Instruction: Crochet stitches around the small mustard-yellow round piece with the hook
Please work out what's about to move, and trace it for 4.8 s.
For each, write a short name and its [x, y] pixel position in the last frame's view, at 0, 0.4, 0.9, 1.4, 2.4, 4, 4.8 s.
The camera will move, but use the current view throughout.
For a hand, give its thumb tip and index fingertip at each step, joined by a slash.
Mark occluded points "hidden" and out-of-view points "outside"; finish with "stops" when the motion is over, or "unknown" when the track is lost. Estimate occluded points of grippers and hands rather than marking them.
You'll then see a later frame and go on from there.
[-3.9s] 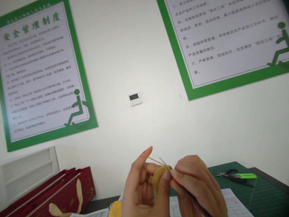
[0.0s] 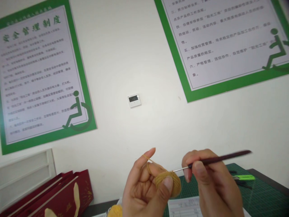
small mustard-yellow crochet piece: hidden [170, 182] [167, 188] [172, 202] [171, 179] [190, 209] [180, 205]
crochet hook with dark red handle: [211, 160] [180, 158] [184, 160] [188, 159] [182, 152] [192, 187] [184, 183]
right hand: [197, 162]/[189, 169] [180, 153]/[176, 169] [183, 160]/[177, 166] [186, 154]/[181, 165] [168, 154]/[170, 161] [189, 201]/[187, 199] outside

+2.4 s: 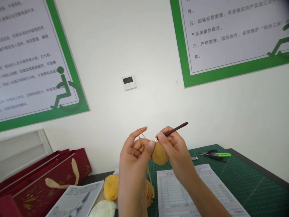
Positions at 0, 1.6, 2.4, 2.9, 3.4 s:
small mustard-yellow crochet piece: [159, 153] [174, 177] [166, 174] [165, 175] [163, 175]
crochet hook with dark red handle: [172, 131] [178, 161] [171, 158] [170, 159] [167, 159]
right hand: [158, 132]/[159, 139] [174, 171]/[171, 170] [163, 210]/[163, 206] outside outside

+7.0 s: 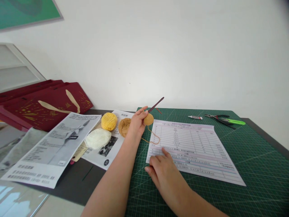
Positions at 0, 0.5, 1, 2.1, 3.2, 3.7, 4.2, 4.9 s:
small mustard-yellow crochet piece: [149, 120] [151, 120] [151, 120] [151, 120] [171, 129] [176, 128] [182, 127] [195, 125]
crochet hook with dark red handle: [157, 107] [159, 107] [160, 108] [161, 107] hidden hidden [189, 116] [204, 109]
right hand: [149, 166]/[149, 168] [153, 157]/[154, 161] [151, 157]/[154, 159] [149, 162]/[147, 165] unknown

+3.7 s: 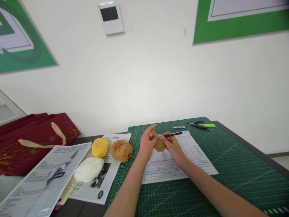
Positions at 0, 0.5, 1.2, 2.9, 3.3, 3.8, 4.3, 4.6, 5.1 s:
small mustard-yellow crochet piece: [165, 140] [169, 138] [178, 135] [175, 134] [173, 136] [169, 138] [167, 141] [164, 140] [163, 140]
crochet hook with dark red handle: hidden [172, 128] [181, 121] [179, 123] [177, 124] [173, 125] [172, 127] [175, 127] [175, 128]

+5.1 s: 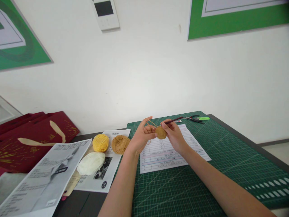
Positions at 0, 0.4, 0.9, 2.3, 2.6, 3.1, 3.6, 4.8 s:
small mustard-yellow crochet piece: [161, 133] [160, 134] [157, 136] stops
crochet hook with dark red handle: [172, 121] [171, 123] [167, 130] stops
left hand: [155, 126]/[156, 119] [155, 126]/[156, 120] [153, 128]/[154, 123] [155, 131]/[156, 127] stops
right hand: [163, 122]/[160, 120] [162, 125]/[159, 123] [158, 130]/[157, 130] stops

